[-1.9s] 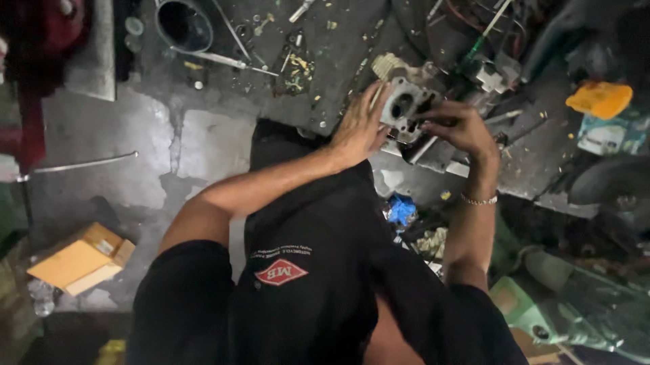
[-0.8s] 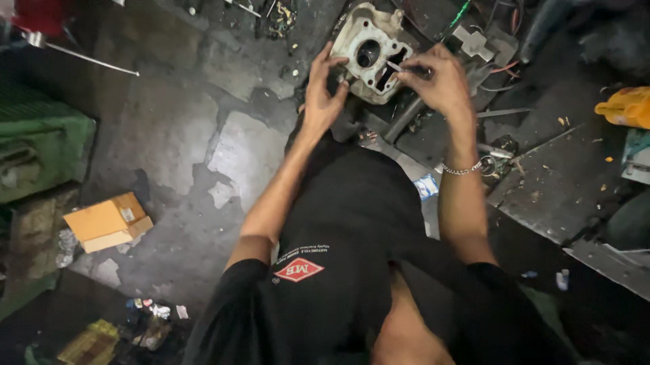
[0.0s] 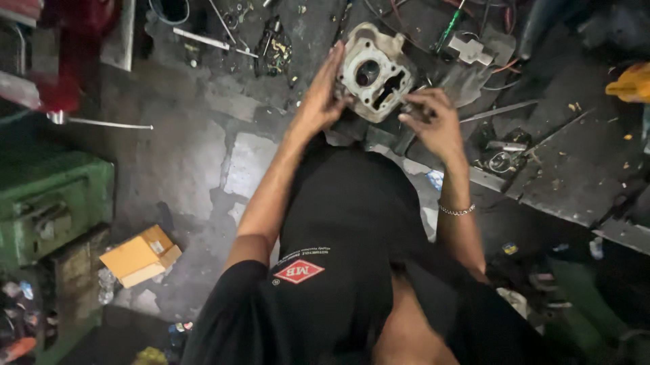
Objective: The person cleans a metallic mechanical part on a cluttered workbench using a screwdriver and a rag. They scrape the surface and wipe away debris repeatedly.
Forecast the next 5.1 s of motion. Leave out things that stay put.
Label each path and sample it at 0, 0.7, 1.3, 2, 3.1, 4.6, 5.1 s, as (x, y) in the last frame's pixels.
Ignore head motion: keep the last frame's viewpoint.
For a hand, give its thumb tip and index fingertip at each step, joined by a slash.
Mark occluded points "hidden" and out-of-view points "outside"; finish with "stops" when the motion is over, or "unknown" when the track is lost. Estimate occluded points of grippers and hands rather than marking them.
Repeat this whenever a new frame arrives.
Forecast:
small metal screwdriver scraper: (411, 108) (371, 113) (374, 101) (391, 91) (386, 103) (362, 109) (396, 97)
left hand: (359, 98)/(347, 33) (370, 114)/(344, 38) (371, 114)/(359, 49) (372, 113)/(358, 50) stops
right hand: (398, 119)/(403, 94) (363, 122)/(367, 104) (378, 108)/(378, 97) (386, 101)/(388, 92) (378, 110)/(380, 99) (366, 110)/(369, 102) (388, 102)/(398, 86)

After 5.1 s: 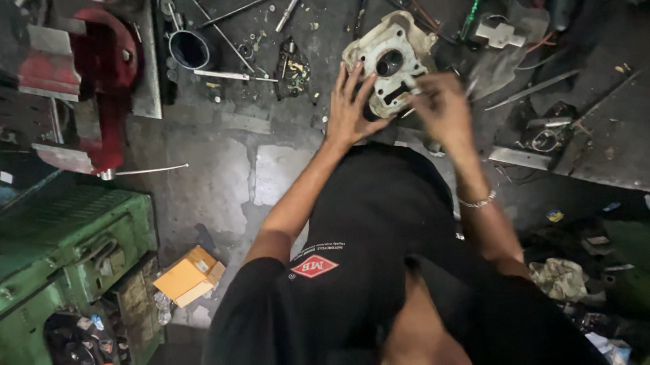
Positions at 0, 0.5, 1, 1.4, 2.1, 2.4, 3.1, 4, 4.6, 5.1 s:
silver engine cylinder head: (391, 65) (391, 64) (391, 64) (396, 71) (396, 48) (396, 39) (386, 19) (384, 14) (399, 19) (409, 22)
small metal screwdriver scraper: (421, 93) (428, 85) (416, 87) (461, 55) (416, 50) (415, 45) (403, 53) (412, 36) (418, 39) (422, 41)
left hand: (399, 113)/(381, 59) (399, 114)/(382, 59) (382, 47)/(367, 9) (369, 45)/(367, 42) unknown
right hand: (414, 100)/(422, 82) (415, 88)/(423, 75) (408, 91)/(414, 75) (458, 70)/(476, 48) (402, 51)/(408, 47) (404, 45)/(410, 44) (393, 54)/(401, 55) (404, 48)/(408, 34) (417, 54)/(419, 29) (419, 47)/(427, 34)

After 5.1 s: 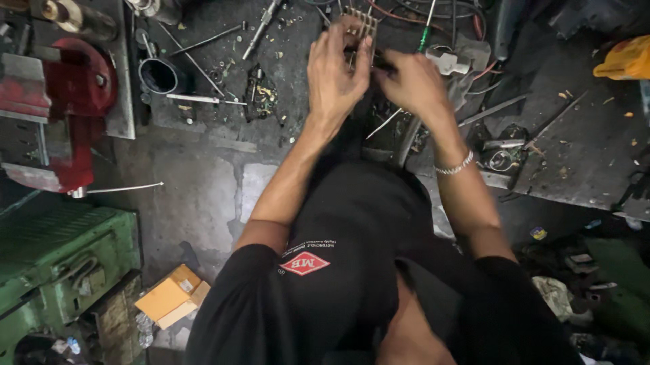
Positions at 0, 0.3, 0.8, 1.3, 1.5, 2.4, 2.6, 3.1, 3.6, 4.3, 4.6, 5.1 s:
silver engine cylinder head: (361, 53) (341, 52) (325, 65) (325, 59) (328, 55) (332, 51) (333, 50) (329, 53) (323, 56) (328, 56) (329, 57) (313, 67)
small metal screwdriver scraper: (382, 69) (367, 79) (353, 72) (351, 64) (356, 60) (359, 67) (365, 69) (364, 79) (358, 72) (361, 72) (361, 83) hidden
left hand: (363, 40)/(355, 22) (334, 38)/(328, 30) (322, 38)/(313, 30) (318, 33)/(305, 29) (322, 33)/(309, 27) (334, 29)/(323, 32) (333, 29)/(321, 30) (328, 26)/(316, 23) (317, 24)/(306, 20) (323, 35)/(314, 29) (328, 38)/(319, 36) (310, 61)/(301, 52)
right hand: (378, 74)/(386, 62) (364, 79)/(368, 73) (349, 75)/(350, 78) (344, 69)/(347, 67) (348, 68)/(351, 66) (352, 75)/(354, 79) (354, 75)/(357, 81) (353, 81)/(355, 86) (348, 77)/(351, 83) (351, 78)/(354, 84) (351, 79)/(355, 83) (369, 97)/(365, 104)

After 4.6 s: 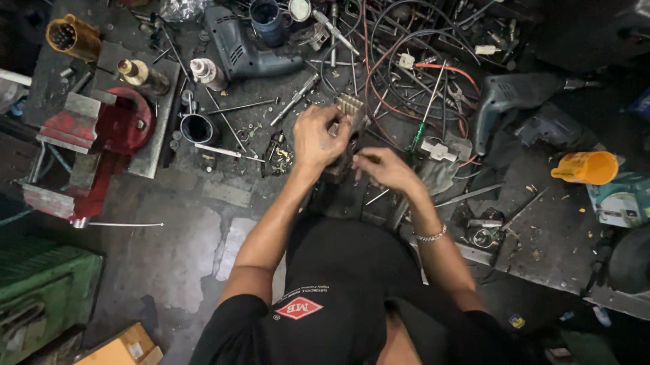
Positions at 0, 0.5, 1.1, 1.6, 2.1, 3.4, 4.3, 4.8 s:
silver engine cylinder head: (345, 134) (330, 140) (336, 163) (353, 170) (327, 157) (355, 154) stops
small metal screwdriver scraper: (366, 157) hidden hidden (397, 178) (393, 183) (368, 171) stops
left hand: (347, 120)/(339, 117) (329, 135)/(322, 126) (308, 147)/(310, 151) (338, 198)/(322, 145) (340, 199)/(315, 167) (344, 194)/(323, 144) (345, 192)/(325, 144) (345, 185)/(325, 137)
right hand: (358, 153)/(360, 157) (372, 170)/(367, 175) (389, 169)/(391, 162) (391, 185)/(400, 159) (390, 193)/(395, 174) (368, 177)/(368, 165) stops

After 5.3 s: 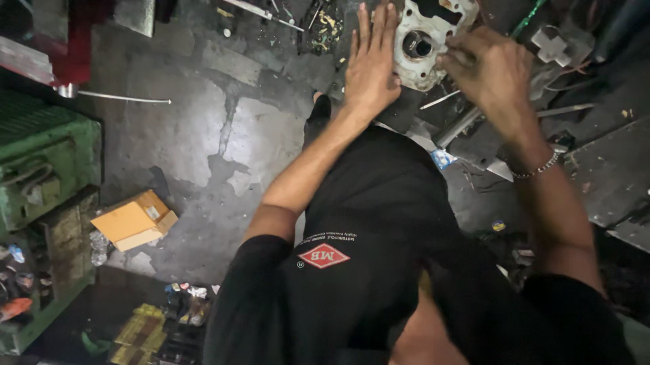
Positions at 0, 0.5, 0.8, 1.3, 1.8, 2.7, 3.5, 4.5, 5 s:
silver engine cylinder head: (427, 35) (424, 39) (424, 40) (420, 44) (424, 38) (418, 37) (418, 41) (420, 43) (415, 46)
small metal screwdriver scraper: (451, 53) (444, 63) (449, 56) (443, 48) (440, 49) (435, 51) (422, 50) hidden hidden
right hand: (439, 67)/(448, 53) (444, 65)/(450, 51) (438, 63)/(450, 48) (434, 59)/(443, 47) (429, 71)/(442, 52) (428, 65)/(437, 54) (431, 64)/(435, 53) (429, 56)/(443, 42) (424, 65)/(430, 48)

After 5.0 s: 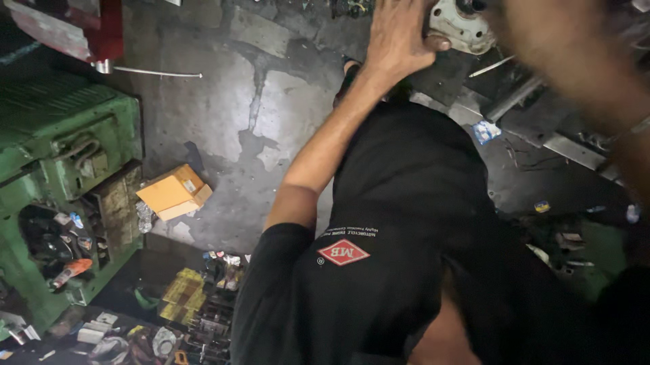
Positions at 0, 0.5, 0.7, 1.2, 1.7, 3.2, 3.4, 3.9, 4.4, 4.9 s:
silver engine cylinder head: (468, 2) (462, 6) outside (472, 3) (476, 9) (448, 6) (446, 4) (446, 2) (449, 2) outside
small metal screwdriver scraper: hidden hidden (528, 3) (515, 61) (501, 70) (463, 35) (457, 41) (469, 30) (451, 58) (460, 37)
right hand: (478, 25)/(487, 3) (473, 23)/(492, 6) (521, 14)/outside (523, 71)/(529, 60) (502, 79)/(501, 66) (447, 60)/(461, 38) (445, 60)/(458, 44) (454, 48)/(468, 33) (445, 62)/(461, 43) (449, 50)/(461, 40)

